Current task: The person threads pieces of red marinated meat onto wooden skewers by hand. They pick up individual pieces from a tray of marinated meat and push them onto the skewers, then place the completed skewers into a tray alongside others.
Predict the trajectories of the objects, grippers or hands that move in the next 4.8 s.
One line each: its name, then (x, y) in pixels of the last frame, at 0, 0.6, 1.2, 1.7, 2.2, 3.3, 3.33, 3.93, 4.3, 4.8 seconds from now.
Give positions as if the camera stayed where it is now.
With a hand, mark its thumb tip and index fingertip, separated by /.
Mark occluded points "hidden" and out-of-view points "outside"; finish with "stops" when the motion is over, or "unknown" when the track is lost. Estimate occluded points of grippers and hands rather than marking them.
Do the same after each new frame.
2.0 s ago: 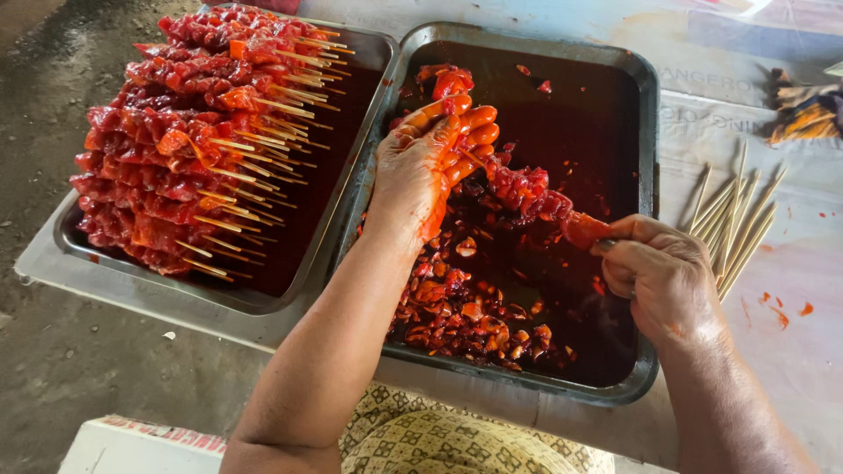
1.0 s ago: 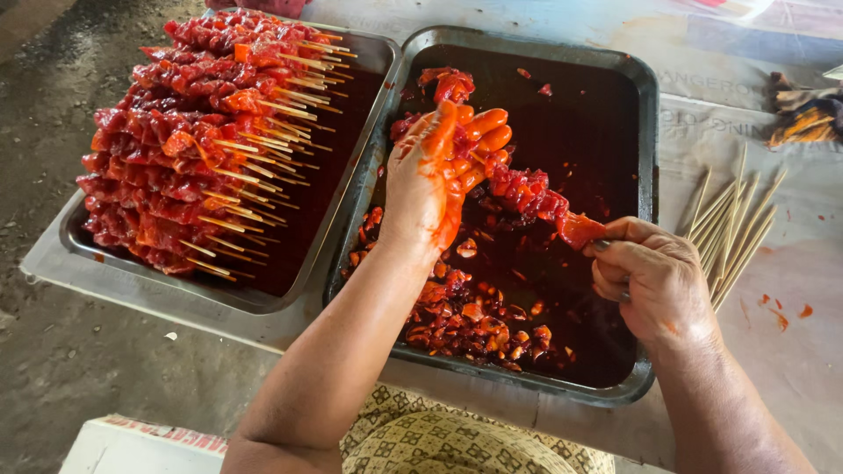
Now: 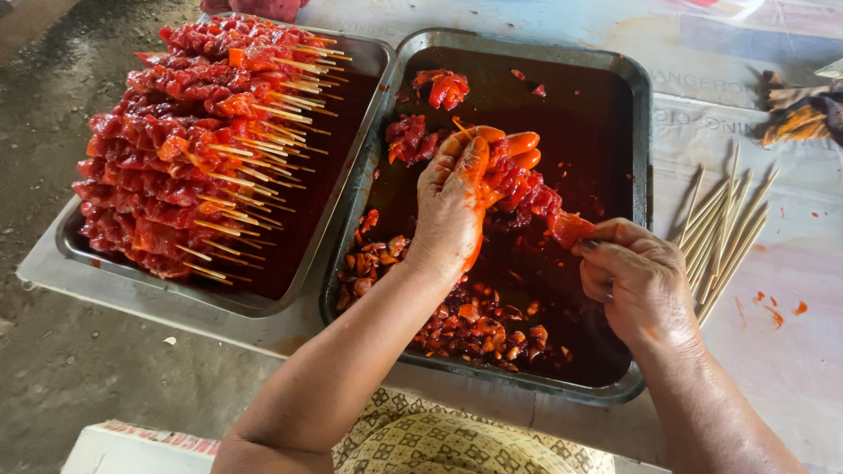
wooden skewer with red meat: (532, 195) (558, 161) (547, 178) (595, 137) (600, 134) (622, 127) (622, 127) (616, 138) (595, 150) (551, 183)
red marinated meat piece: (498, 158) (520, 120) (507, 140) (562, 94) (566, 91) (586, 78) (586, 78) (579, 91) (557, 110) (512, 158)
red marinated meat piece: hidden hidden hidden hidden (521, 189) (543, 198) (547, 203) (536, 169) (489, 147) (465, 123)
left hand: (479, 143)/(497, 134) (487, 141)/(494, 131) (506, 135)/(517, 122) (502, 176)/(504, 152) (513, 164)/(516, 150) (527, 179)/(551, 173) (529, 186)/(546, 182) (543, 148)/(554, 141) (477, 133)/(483, 123) (448, 106)/(454, 103)
right hand: (589, 244)/(585, 242) (625, 225)/(618, 219) (599, 226)/(590, 219) (658, 208)/(648, 208) (662, 205)/(656, 206) (679, 200)/(672, 199) (680, 200)/(673, 200) (676, 209)/(671, 208) (659, 216)/(653, 215) (631, 231)/(623, 223)

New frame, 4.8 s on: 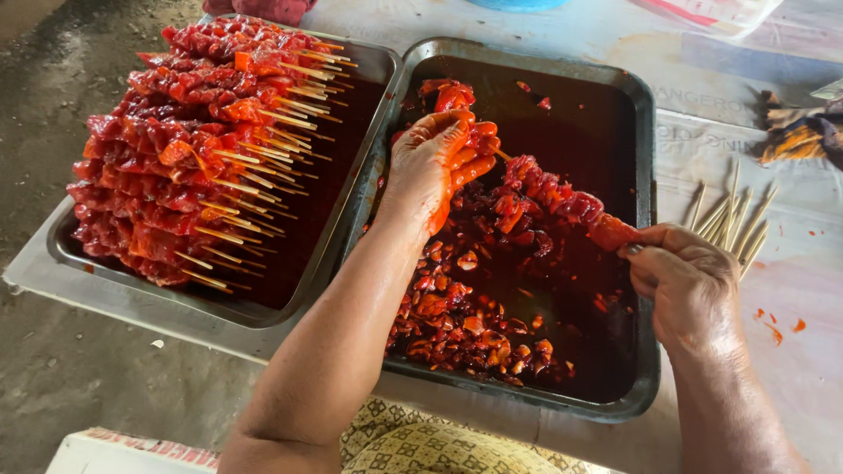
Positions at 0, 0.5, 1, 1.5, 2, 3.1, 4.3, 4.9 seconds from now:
wooden skewer with red meat: (560, 198) (555, 198) (554, 199) (553, 198) (552, 199) (543, 198) (537, 199) (536, 199)
red marinated meat piece: (477, 136) (477, 138) (477, 139) (475, 139) (479, 145) (487, 147) (489, 153) (489, 154)
left hand: (461, 118)/(467, 115) (470, 124)/(476, 115) (466, 122)/(472, 116) (468, 128)/(471, 115) (476, 129)/(479, 116) (469, 131)/(475, 117) (465, 123)/(475, 109) (459, 123)/(476, 111)
right hand: (639, 249)/(631, 241) (633, 249)/(622, 241) (635, 253)/(626, 241) (635, 253)/(626, 240) (633, 252)/(623, 240) (605, 251)/(602, 243) (600, 257)/(590, 250) (600, 254)/(591, 249)

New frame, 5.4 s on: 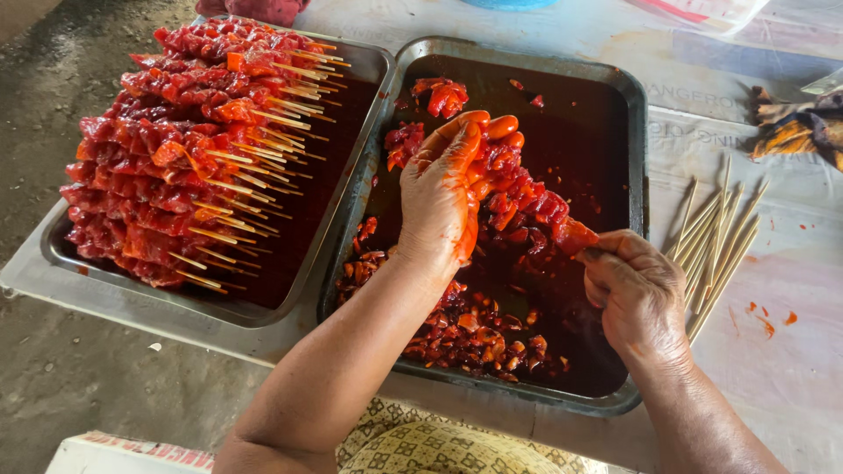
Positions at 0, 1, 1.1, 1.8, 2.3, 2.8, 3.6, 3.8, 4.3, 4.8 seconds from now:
wooden skewer with red meat: (529, 196) (593, 149) (600, 148) (613, 141) (612, 146) (604, 151) (601, 151) (599, 152) (587, 162) (582, 175)
red marinated meat piece: (498, 155) (565, 110) (572, 108) (583, 98) (583, 105) (573, 112) (573, 112) (569, 113) (556, 123) (545, 138)
red marinated meat piece: hidden hidden hidden hidden hidden hidden (392, 116) (397, 117) (409, 120) (435, 143)
left hand: (466, 126)/(482, 118) (503, 198)/(507, 183) (505, 205)/(499, 200) (516, 218)/(518, 219) (510, 157)/(512, 141) (510, 188)/(527, 172) (401, 149)/(409, 143) (411, 153)/(409, 136) (429, 169)/(428, 166) (448, 173)/(452, 165)
right hand: (590, 255)/(581, 247) (652, 223)/(645, 225) (658, 220)/(651, 223) (668, 216)/(664, 217) (666, 222)/(662, 223) (664, 224)/(654, 225) (665, 226)/(656, 226) (662, 226)/(652, 227) (653, 233)/(642, 237) (652, 239)/(643, 235)

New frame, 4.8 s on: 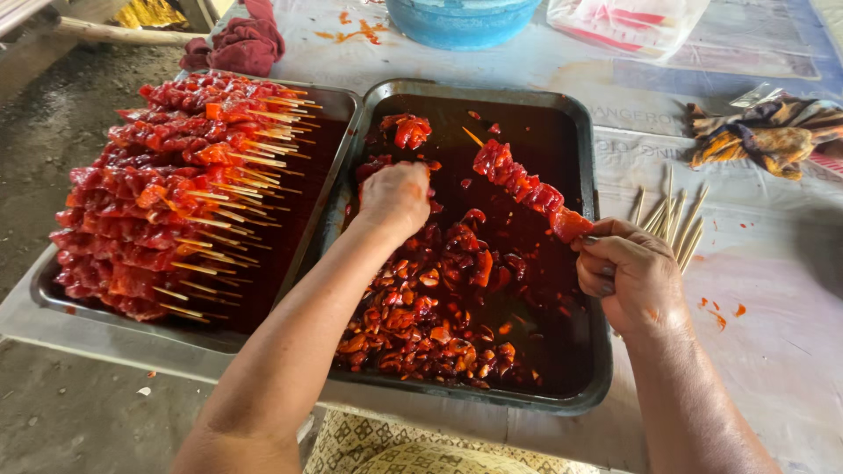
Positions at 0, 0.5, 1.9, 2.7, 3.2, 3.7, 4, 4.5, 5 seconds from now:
wooden skewer with red meat: (529, 188) (518, 193) (487, 215) (478, 217) (469, 225) stops
red marinated meat piece: (402, 169) (419, 138) (414, 161) (417, 164) (421, 171) (426, 173) (426, 177) (436, 186) (448, 187)
left hand: (416, 195)/(419, 187) (418, 147)/(419, 130) (403, 145)/(415, 133) (398, 143)/(413, 135) (387, 157)/(403, 148) (392, 154)/(411, 156) (396, 164)/(415, 164) (400, 173)/(426, 167) (416, 156)/(436, 157)
right hand: (596, 242)/(588, 239) (580, 243)/(574, 242) (562, 259)/(555, 250) (546, 262)/(544, 260) (539, 270)/(533, 266) (535, 271)/(533, 264) (533, 272)/(534, 269) (525, 272)/(522, 272) (523, 268)/(519, 264)

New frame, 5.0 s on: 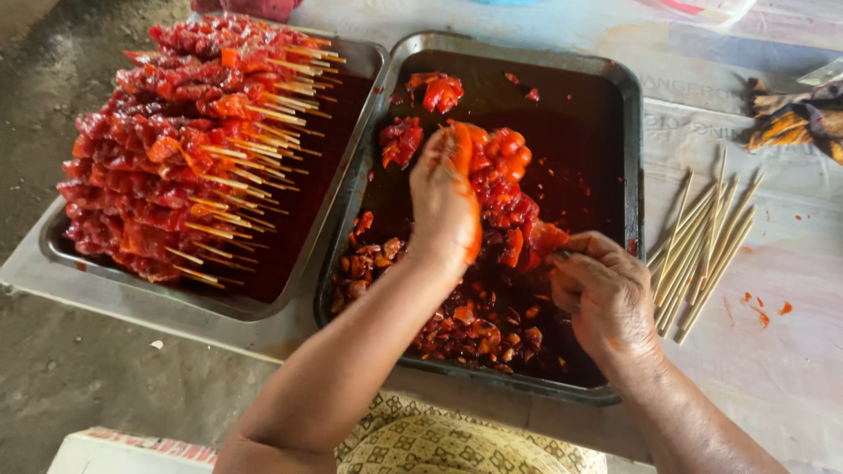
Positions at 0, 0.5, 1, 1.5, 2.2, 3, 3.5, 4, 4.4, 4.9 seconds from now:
wooden skewer with red meat: (514, 205) (540, 181) (581, 158) (605, 150) (614, 140) (621, 141) (621, 137) (627, 133) (625, 139) (630, 132)
red marinated meat piece: (490, 165) (504, 142) (547, 115) (575, 106) (586, 94) (594, 94) (593, 90) (600, 86) (599, 91) (603, 84)
red-orange marinated meat chunk: (439, 91) (439, 91) (439, 91) (439, 91) (439, 91) (444, 86) (453, 88) (442, 65) (477, 89) (445, 69)
left hand: (459, 129)/(479, 131) (437, 127)/(446, 115) (446, 118)/(444, 105) (406, 150)/(412, 137) (399, 97)/(411, 88) (424, 62)/(436, 56) (425, 82)/(442, 68) (437, 56)/(433, 45) (465, 88)/(468, 87) (434, 39)/(429, 46)
right hand: (564, 257)/(561, 253) (608, 249)/(602, 241) (639, 227)/(631, 226) (661, 223)/(656, 221) (670, 218)/(674, 215) (675, 217)/(672, 211) (674, 216)/(674, 210) (677, 215)/(682, 206) (676, 216)/(678, 210) (681, 212)/(685, 208)

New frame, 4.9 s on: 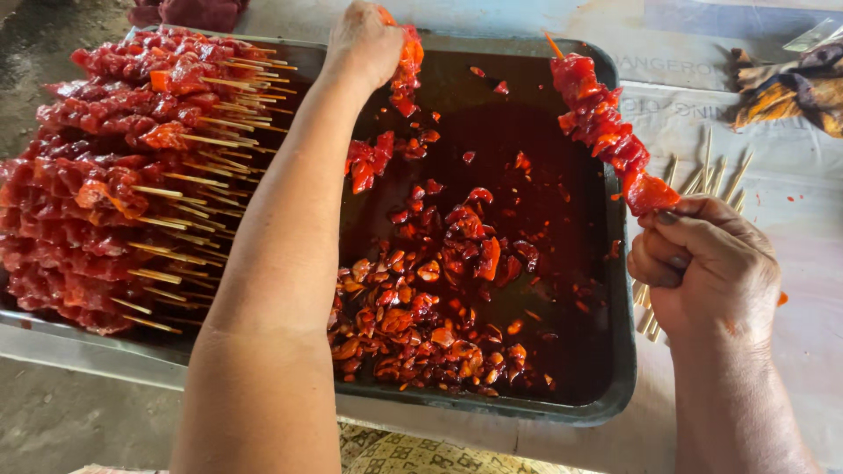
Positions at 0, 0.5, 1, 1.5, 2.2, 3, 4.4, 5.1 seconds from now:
wooden skewer with red meat: (607, 129) (604, 129) (603, 132) (612, 131) (566, 150) (551, 167) (486, 218) (475, 229)
red marinated meat piece: (573, 76) (572, 76) (570, 77) (578, 75) (528, 102) (507, 119) (433, 183) (433, 185)
red-orange marinated meat chunk: (406, 66) (389, 63) (406, 73) (405, 73) (395, 72) (393, 81) (370, 166) (368, 172)
left hand: (390, 33)/(387, 41) (364, 32)/(363, 20) (398, 78)/(407, 75) (390, 108)/(387, 99) (374, 75)/(387, 71) (389, 78)/(375, 81) (362, 148)/(367, 133) (362, 161)/(375, 146)
right hand: (670, 219)/(674, 214) (670, 220)/(673, 215) (668, 222)/(677, 216) (674, 222)/(681, 213) (644, 232)/(636, 233) (632, 241)/(624, 241) (574, 274)/(567, 262) (571, 280)/(564, 270)

